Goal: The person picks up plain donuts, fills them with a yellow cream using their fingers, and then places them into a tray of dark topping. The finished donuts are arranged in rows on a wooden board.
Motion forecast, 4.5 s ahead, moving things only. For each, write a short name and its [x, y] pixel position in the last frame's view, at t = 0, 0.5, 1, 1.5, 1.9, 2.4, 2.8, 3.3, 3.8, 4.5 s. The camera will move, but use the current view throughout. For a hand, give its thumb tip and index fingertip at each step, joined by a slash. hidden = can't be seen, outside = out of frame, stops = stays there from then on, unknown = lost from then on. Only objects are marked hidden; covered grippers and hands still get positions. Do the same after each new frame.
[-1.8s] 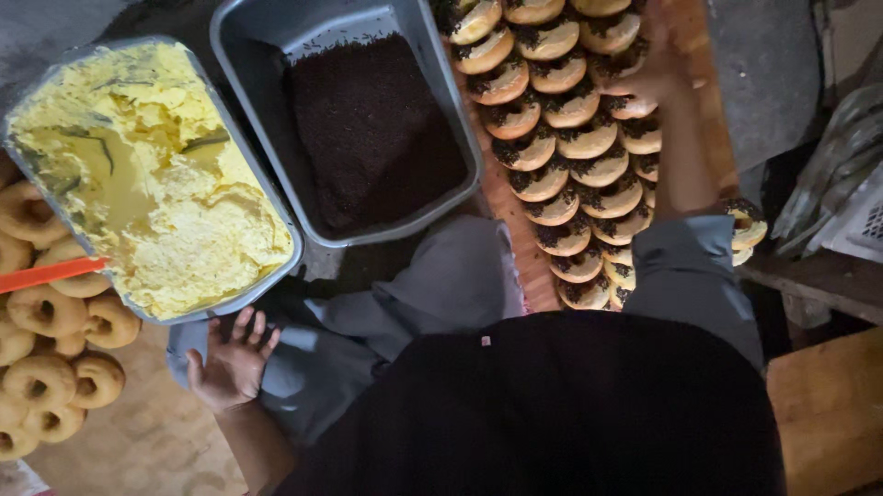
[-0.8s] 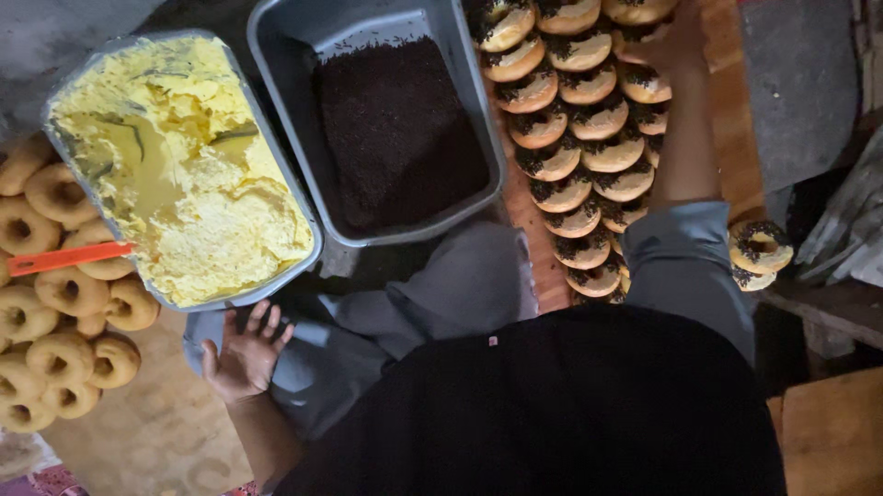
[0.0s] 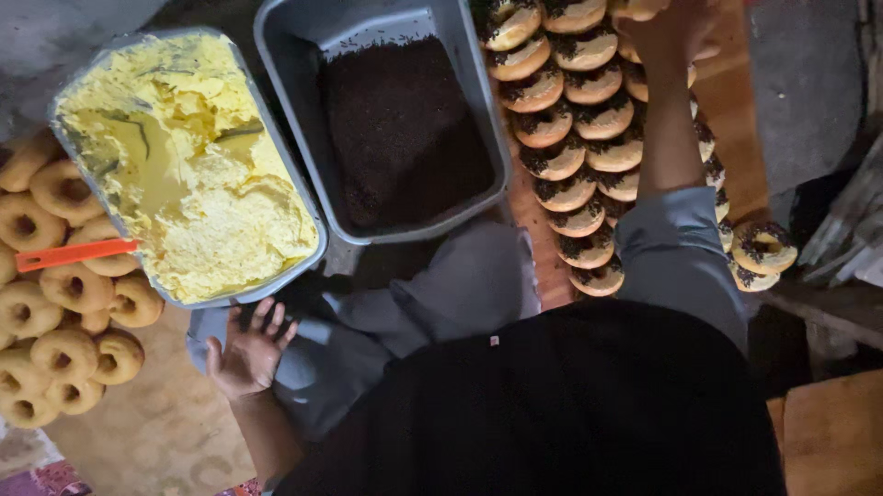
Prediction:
ring donut: [15, 375] [15, 375] [15, 375] [15, 375] [15, 375] [19, 370] [254, 311] [435, 264] [296, 334] [236, 256]
ring donut: [63, 357] [63, 357] [63, 357] [63, 357] [63, 357] [72, 352] [288, 346] [411, 334] [304, 352] [242, 317]
left hand: [207, 342]/[237, 305] [211, 340]/[237, 309] [183, 380]/[196, 369] [90, 408]/[100, 434] [33, 361]/[23, 374] [78, 344]/[36, 339] [297, 331]/[274, 326] [416, 319]/[393, 316] [278, 326]/[289, 304] [210, 312]/[237, 275]
right hand: [624, 19]/outside [469, 207]/[482, 186] [423, 203]/[422, 192] [431, 198]/[429, 192] [390, 218]/[388, 212] [402, 213]/[401, 206] [348, 277]/[340, 264] [451, 240]/[434, 240] [319, 366]/[277, 347] [256, 273]/[230, 258]

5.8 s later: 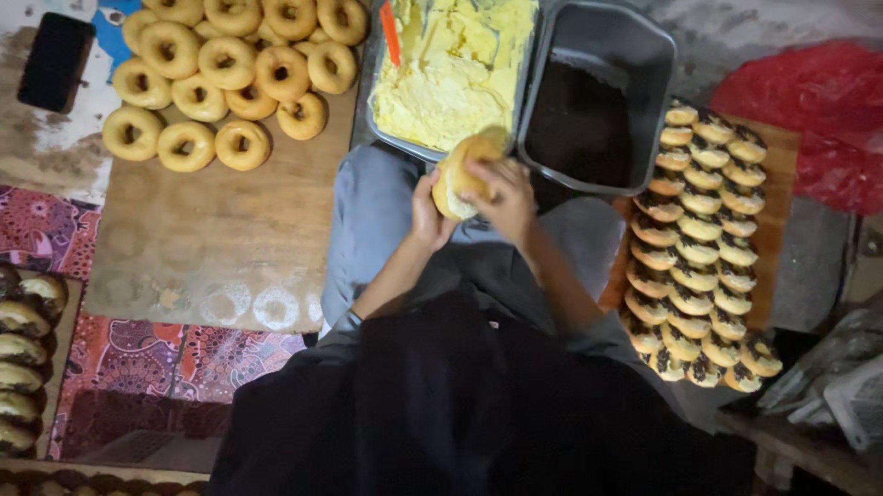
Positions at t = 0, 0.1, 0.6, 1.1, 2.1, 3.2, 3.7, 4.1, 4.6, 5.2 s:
ring donut: [479, 158] [488, 158] [473, 176] [536, 151] [670, 243] [780, 329] [780, 329] [773, 338] [764, 341] [764, 341]
ring donut: [453, 193] [458, 195] [455, 205] [427, 193] [453, 202] [505, 216] [502, 217] [502, 218] [504, 221] [604, 143]
left hand: [432, 172]/[457, 165] [432, 172]/[458, 165] [438, 179]/[467, 174] [393, 174]/[426, 169] [425, 180]/[459, 178] [484, 191]/[508, 195] [481, 192]/[508, 197] [481, 191]/[509, 196] [483, 194]/[511, 198] [433, 184]/[450, 192]
right hand: [466, 194]/[471, 165] [464, 190]/[474, 158] [466, 202]/[473, 171] [543, 158]/[544, 137] [690, 265]/[687, 244] [778, 351]/[796, 351] [722, 375]/[785, 370] [732, 352]/[797, 349] [722, 306]/[783, 311] [602, 157]/[602, 144]

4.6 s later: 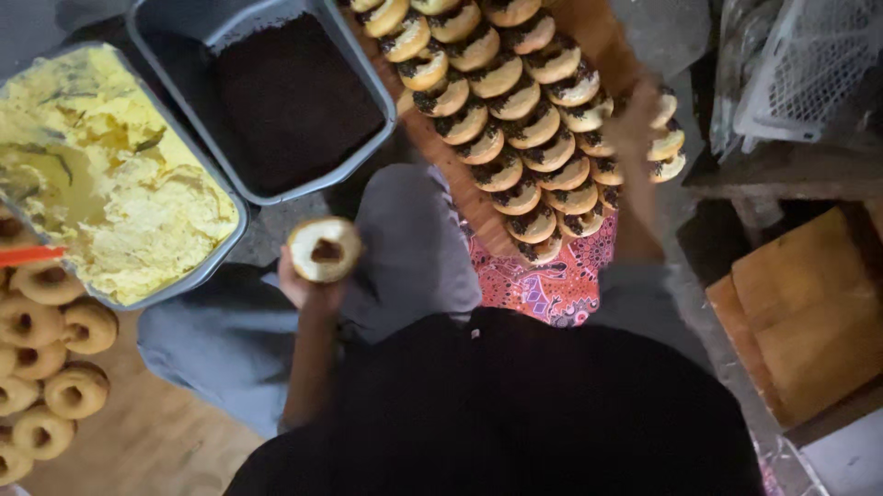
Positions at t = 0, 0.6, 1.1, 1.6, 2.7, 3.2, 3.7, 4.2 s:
ring donut: [324, 249] [339, 88] [314, 137] [529, 102] [650, 87] stops
ring donut: [43, 433] [43, 433] [43, 433] [43, 433] [43, 433] [43, 433] [43, 433] [63, 430]
ring donut: [76, 393] [76, 393] [76, 393] [76, 393] [76, 393] [76, 393] [71, 393] [84, 434]
left hand: [282, 248]/[313, 222] [229, 287]/[256, 272] [207, 324]/[228, 307] [237, 276]/[259, 268] [232, 281]/[249, 274] [129, 397]/[139, 389] [98, 378]/[85, 404] [87, 431]/[40, 448]
right hand: [594, 113]/[647, 70] [350, 102]/[343, 86] [320, 148]/[318, 125] [564, 98]/[552, 90] [541, 105]/[543, 96] [338, 248]/[330, 243] [246, 344]/[236, 345] [289, 326]/[282, 310]

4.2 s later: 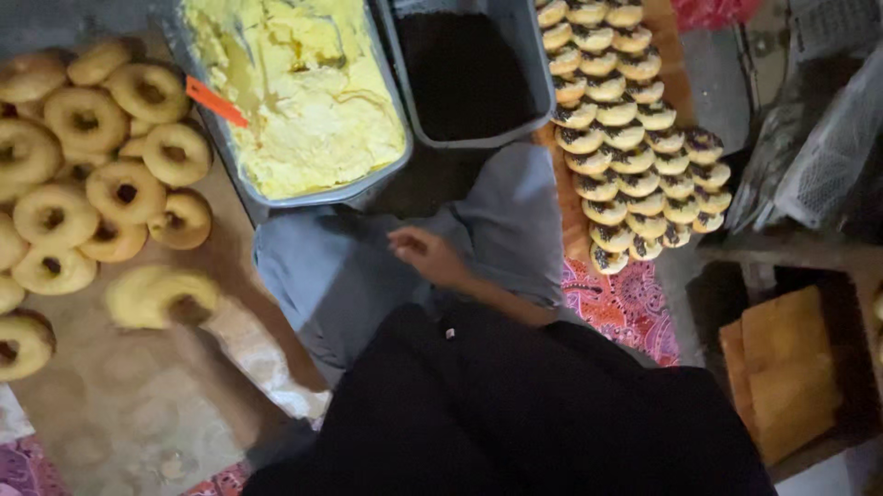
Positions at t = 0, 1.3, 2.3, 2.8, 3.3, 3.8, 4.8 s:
ring donut: [141, 298] [326, 127] [340, 164] [371, 214] [383, 174] [333, 216] [410, 132]
ring donut: [186, 296] [327, 244] [333, 224] [353, 223] [354, 225] [324, 245] [351, 226]
left hand: [174, 300]/[114, 308] [286, 247]/[311, 229] [296, 229]/[319, 205] [352, 229]/[345, 202] [320, 239]/[342, 208] [296, 256]/[313, 227] [319, 243]/[337, 217]
right hand: [397, 249]/[391, 235] [340, 155]/[325, 137] [348, 199]/[329, 166] [401, 232]/[381, 192] [384, 221]/[374, 185] [363, 252]/[328, 227] [426, 149]/[410, 121]

